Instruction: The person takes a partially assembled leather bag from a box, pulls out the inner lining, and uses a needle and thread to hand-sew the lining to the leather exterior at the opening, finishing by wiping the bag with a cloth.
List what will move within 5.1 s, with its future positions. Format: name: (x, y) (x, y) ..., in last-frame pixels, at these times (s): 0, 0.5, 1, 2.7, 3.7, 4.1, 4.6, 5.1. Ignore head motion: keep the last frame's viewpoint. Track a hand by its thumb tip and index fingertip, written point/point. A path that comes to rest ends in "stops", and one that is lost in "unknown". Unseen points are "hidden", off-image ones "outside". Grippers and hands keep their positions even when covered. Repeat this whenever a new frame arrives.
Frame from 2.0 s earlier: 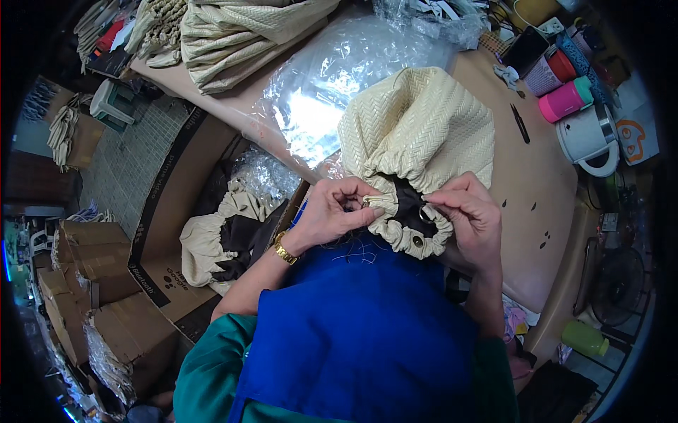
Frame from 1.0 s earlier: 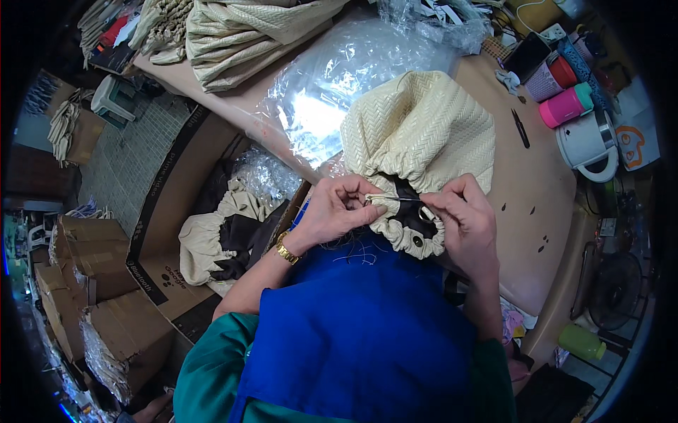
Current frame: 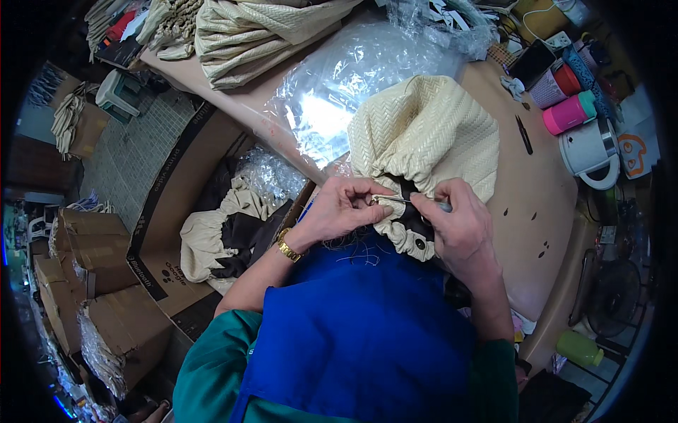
awl with gray handle: (422, 203) (416, 195) (419, 195) (414, 201) (419, 191) stops
right hand: (433, 217)/(419, 196) (436, 199)/(428, 189) (431, 195)/(432, 189) (434, 215)/(422, 201) (433, 193)/(428, 184) (430, 192)/(429, 184) stops

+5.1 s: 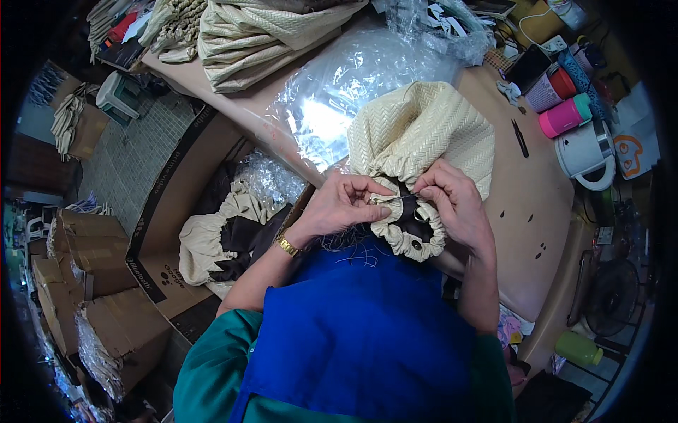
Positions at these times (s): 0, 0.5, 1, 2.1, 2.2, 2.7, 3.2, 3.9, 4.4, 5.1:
awl with gray handle: (413, 194) (416, 202) (416, 204) (441, 249) (439, 255) (466, 234) (465, 229) (437, 200) (431, 197) (431, 205)
left hand: (390, 215)/(392, 197) (390, 213)/(392, 197) (384, 208)/(389, 194) (389, 223)/(394, 209) (391, 224)/(391, 213) (441, 196)/(447, 185) (405, 167)/(412, 161) (381, 167)/(415, 174) (393, 185)/(421, 176) (398, 188)/(410, 181)
right hand: (425, 191)/(423, 188) (434, 206)/(429, 196) (423, 213)/(417, 200) (423, 244)/(452, 221) (431, 240)/(454, 221) (451, 216)/(448, 209) (443, 215)/(438, 211) (449, 211)/(449, 200) (439, 212)/(442, 203) (436, 210)/(436, 205)

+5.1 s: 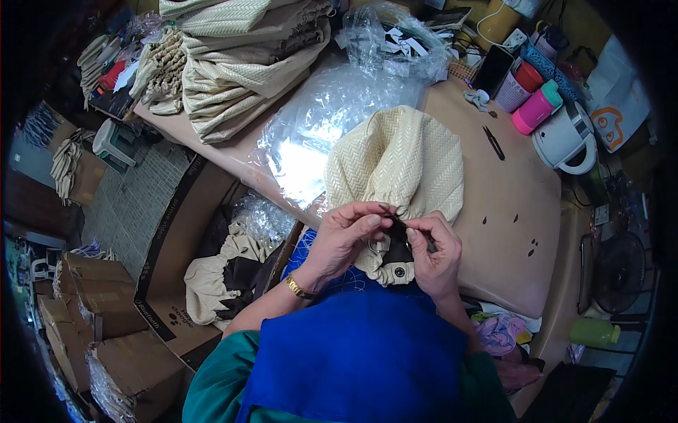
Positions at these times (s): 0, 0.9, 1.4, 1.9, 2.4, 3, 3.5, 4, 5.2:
cream woven leather bag: (393, 184) (399, 188) (470, 133) (418, 172) (420, 172) (420, 171) stops
awl with gray handle: (405, 225) (448, 253) (522, 228) (459, 195) (424, 231) stops
left hand: (370, 214)/(382, 206) (417, 248)/(437, 237) (456, 163)/(465, 150) (390, 230)/(408, 211) (389, 227)/(401, 204) (391, 227)/(400, 203) (388, 225)/(403, 203) (389, 226)/(402, 203) (387, 227)/(397, 198)
right hand: (411, 229)/(409, 224) (431, 239)/(440, 231) (501, 183)/(522, 174) (442, 210)/(445, 197) (443, 242)/(440, 234) (441, 242)/(434, 232) (448, 242)/(440, 230) (447, 240)/(439, 228) (447, 240)/(436, 224)

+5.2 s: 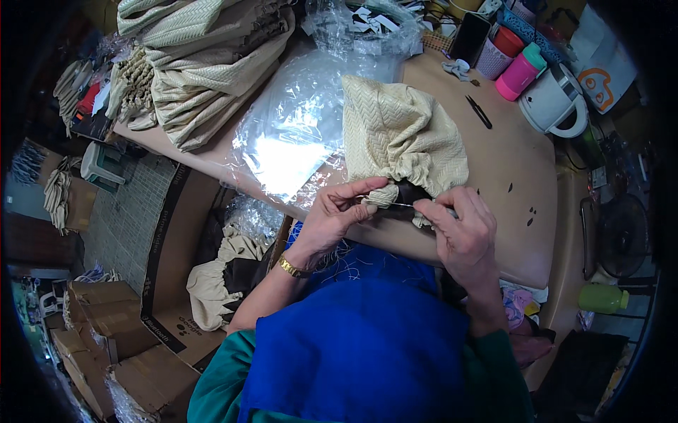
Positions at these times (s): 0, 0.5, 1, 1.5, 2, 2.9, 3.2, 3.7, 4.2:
awl with gray handle: (413, 206) (413, 204) (412, 205) (411, 204) (402, 204) (400, 200) (398, 202) (400, 203) (410, 199)
right hand: (438, 219)/(424, 204) (438, 214)/(418, 203) (441, 219)/(422, 204) (436, 219)/(418, 202) (429, 207)/(405, 198) (425, 210)/(405, 198) (426, 212)/(399, 199) (425, 214)/(405, 195) (428, 199)/(421, 192)

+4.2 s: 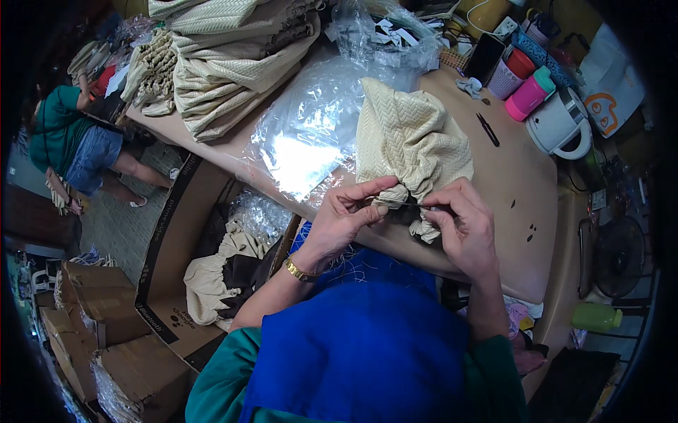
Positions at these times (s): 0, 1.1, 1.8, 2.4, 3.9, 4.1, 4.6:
cream woven leather bag: (413, 150) (411, 173) (398, 174) (397, 175) (395, 174) stops
awl with gray handle: (422, 205) (451, 244) (448, 211) (427, 204) (427, 204) (421, 205) (426, 204)
left hand: (386, 213)/(391, 180) (403, 212)/(416, 184) (383, 211)/(378, 193) (381, 215)/(378, 200) (385, 214)/(384, 198) (384, 215)/(383, 199) (390, 220)/(388, 197)
right hand: (437, 207)/(433, 199) (424, 220)/(448, 189) (450, 221)/(446, 203) (446, 219)/(437, 206) (440, 219)/(422, 199) (431, 218)/(417, 198) (450, 198)/(436, 192)

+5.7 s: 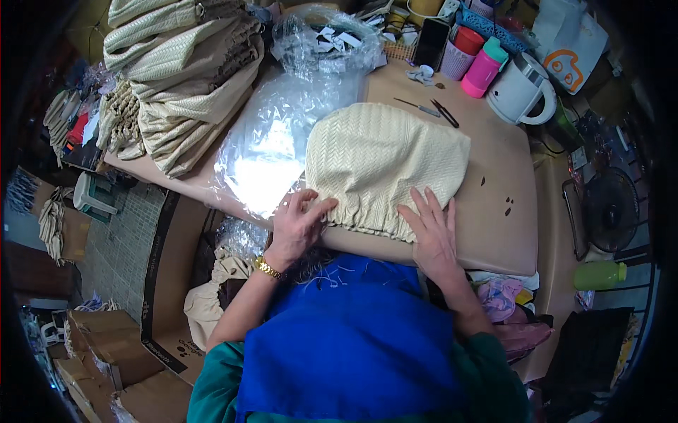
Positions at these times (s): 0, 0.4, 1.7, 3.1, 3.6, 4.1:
cream woven leather bag: (385, 169) (385, 166) (390, 197) (364, 173) (377, 181) (371, 178)
left hand: (318, 217)/(334, 200) (338, 214)/(345, 175) (349, 212)/(362, 201) (291, 139)/(291, 165) (327, 207)/(304, 179) (374, 216)/(370, 173)
right hand: (422, 235)/(403, 207) (389, 229)/(390, 196) (377, 169)/(373, 157) (442, 164)/(441, 165) (463, 168)/(458, 178) (435, 96)/(429, 89)

